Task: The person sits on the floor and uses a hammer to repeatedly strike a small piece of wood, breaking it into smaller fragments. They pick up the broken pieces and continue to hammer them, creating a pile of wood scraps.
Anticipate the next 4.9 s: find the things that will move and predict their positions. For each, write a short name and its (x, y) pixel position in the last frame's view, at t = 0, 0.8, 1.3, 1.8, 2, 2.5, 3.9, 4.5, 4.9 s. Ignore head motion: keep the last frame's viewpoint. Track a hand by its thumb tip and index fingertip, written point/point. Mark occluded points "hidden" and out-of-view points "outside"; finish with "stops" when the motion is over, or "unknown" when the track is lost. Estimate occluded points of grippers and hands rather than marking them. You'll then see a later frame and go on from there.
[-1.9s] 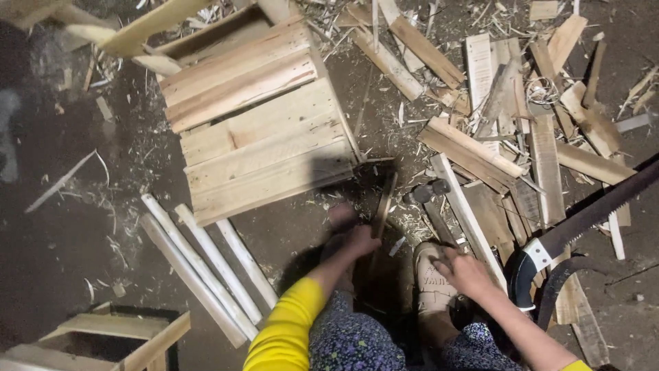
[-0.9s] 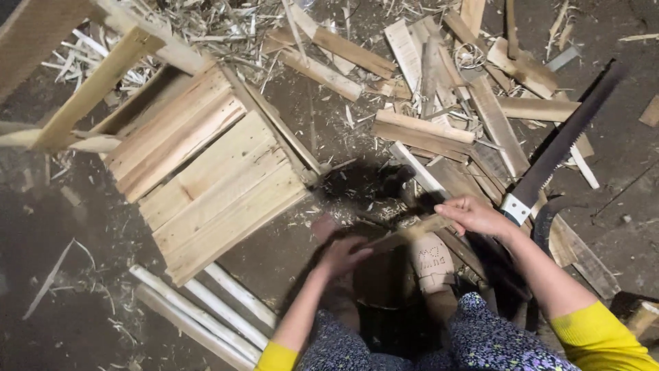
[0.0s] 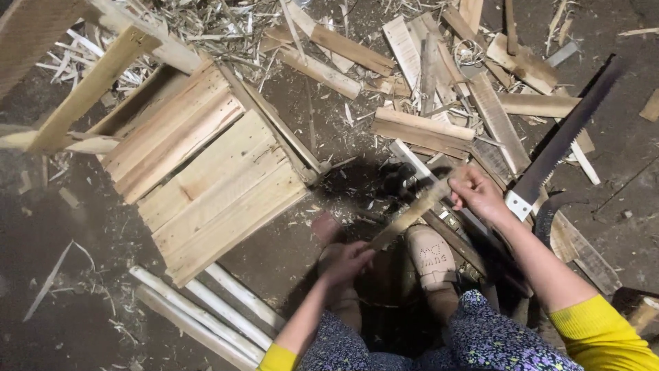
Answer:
thin brown wooden slat: (409, 217) (364, 214) (373, 218) (369, 216) (366, 216) (362, 219) (366, 217) stops
hammer with wooden handle: (443, 230) (425, 221) (401, 223) (392, 222) (389, 224) (372, 216) (376, 206) (361, 212) (383, 205)
left hand: (373, 252)/(376, 254) (376, 264)/(365, 258) (367, 252)/(363, 235) (373, 239)/(370, 229) stops
right hand: (450, 179)/(451, 168) (450, 246)/(454, 226) (427, 242)/(430, 247) (422, 240)/(428, 240) (425, 241)/(422, 234) (415, 226)/(417, 212) (416, 223)/(422, 211) (403, 227)/(409, 219) (419, 215)/(423, 212)

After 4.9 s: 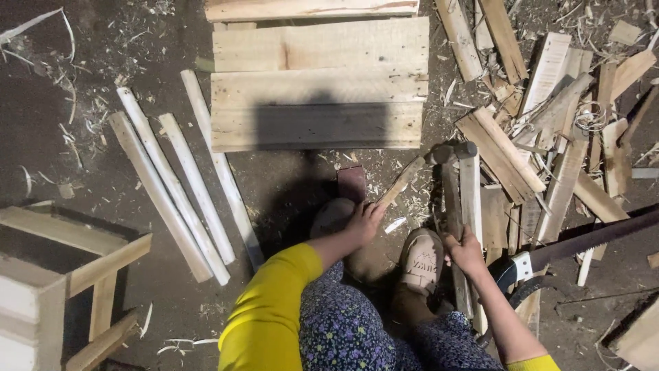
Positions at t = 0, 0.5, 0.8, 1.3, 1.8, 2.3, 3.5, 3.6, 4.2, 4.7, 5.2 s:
thin brown wooden slat: (385, 201) (397, 194) (393, 191) (400, 180) (410, 175) (406, 180) (409, 177) (405, 180) (405, 184) (404, 186) (399, 189)
hammer with wooden handle: (454, 211) (463, 221) (458, 214) (457, 215) (461, 211) (472, 188) (483, 185) (470, 193) (471, 193) (468, 197) (464, 203)
left hand: (377, 222)/(384, 211) (388, 215)/(397, 202) (391, 200)/(396, 192) (391, 195)/(398, 186) (402, 196)/(411, 183) (398, 198)/(411, 186) (402, 198)/(412, 184) (400, 199)/(412, 184) (397, 205)/(409, 189) (402, 202)/(409, 190) (394, 208)/(405, 191)
right hand: (448, 233)/(452, 233) (464, 241)/(468, 245) (458, 241)/(463, 243) (459, 243)/(462, 245) (455, 228)/(454, 229) (462, 205)/(474, 195) (471, 197)/(483, 193) (457, 208)/(465, 201) (465, 209)/(475, 202) (460, 217)/(468, 210) (460, 219)/(470, 216)

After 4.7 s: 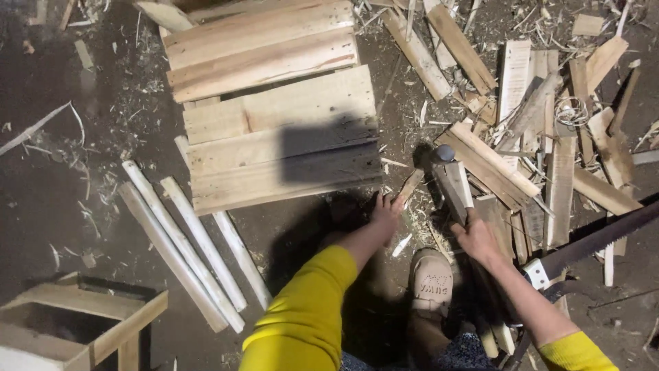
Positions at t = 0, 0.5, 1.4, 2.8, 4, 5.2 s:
thin brown wooden slat: (394, 207) (392, 209) (395, 204) (394, 206) (392, 217) (560, 309)
hammer with wooden handle: (459, 209) (452, 217) (459, 208) (459, 206) (454, 262) (476, 268)
left hand: (394, 223)/(401, 210) (390, 229)/(399, 210) (394, 225)/(399, 209) (393, 226)/(398, 207) (397, 225)/(388, 225) (460, 301)/(466, 291)
right hand: (454, 230)/(463, 221) (451, 234)/(461, 229) (454, 225)/(465, 221) (447, 220)/(458, 217) (458, 280)/(468, 275) outside/(650, 313)

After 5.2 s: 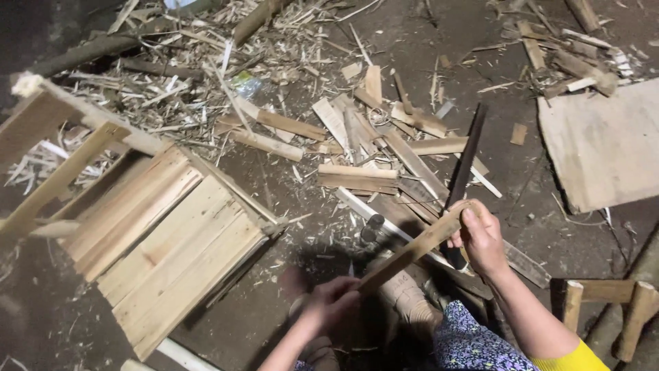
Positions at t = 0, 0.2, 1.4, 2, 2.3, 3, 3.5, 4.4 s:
thin brown wooden slat: (412, 250) (418, 248) (382, 241) (377, 238) (381, 239) (375, 244) (356, 267) (340, 286)
left hand: (357, 297)/(362, 286) (354, 290)/(360, 281) (312, 263)/(317, 252) (306, 269)/(308, 254) (308, 269)/(320, 253) (312, 274)/(318, 262) (317, 264)/(318, 259) (337, 292)/(333, 269)
right hand: (466, 210)/(451, 212) (484, 211)/(470, 210) (444, 222)/(439, 213) (438, 206)/(430, 202) (441, 208)/(432, 204) (432, 216)/(422, 216) (408, 273)/(407, 273) (423, 272)/(421, 251)

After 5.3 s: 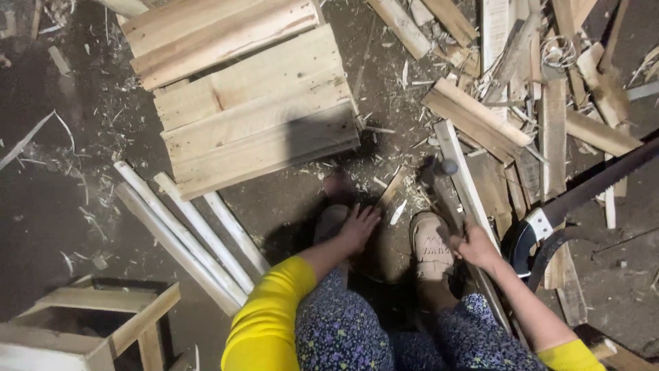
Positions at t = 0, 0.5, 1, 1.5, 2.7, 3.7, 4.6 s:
hammer with wooden handle: (459, 223) (447, 207) (444, 207) (442, 206) (438, 206) (429, 204) (437, 205)
left hand: (362, 242)/(378, 219) (364, 254)/(378, 218) (367, 255)/(379, 220) (368, 249)/(381, 221) (371, 238)/(383, 223) (362, 240)/(380, 224) (370, 242)/(379, 227)
right hand: (447, 240)/(453, 237) (439, 225)/(446, 208) (435, 219)/(444, 208) (436, 218)/(444, 204) (424, 222)/(437, 217) (424, 218)/(435, 210) (427, 218)/(438, 214)

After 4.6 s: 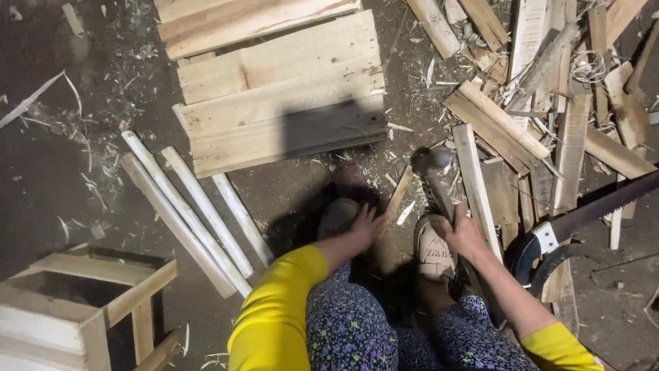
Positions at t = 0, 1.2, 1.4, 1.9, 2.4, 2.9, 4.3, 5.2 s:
thin brown wooden slat: (388, 216) (387, 217) (387, 217) (390, 213) (390, 214) (425, 192) (499, 201) (465, 206)
hammer with wooden handle: (448, 209) (441, 208) (439, 211) (453, 207) (471, 232) (525, 234) stops
left hand: (373, 241)/(382, 227) (382, 227)/(394, 216) (375, 235)/(382, 225) (363, 248)/(378, 226) (394, 225)/(389, 213) (422, 212)/(414, 201) (413, 234)/(415, 226) (399, 206)/(395, 204)
right hand: (437, 221)/(448, 219) (431, 220)/(441, 211) (431, 222)/(444, 220) (437, 216)/(448, 217) (469, 232)/(472, 238) (473, 224)/(479, 208) (580, 175)/(564, 173) (542, 200)/(534, 197)

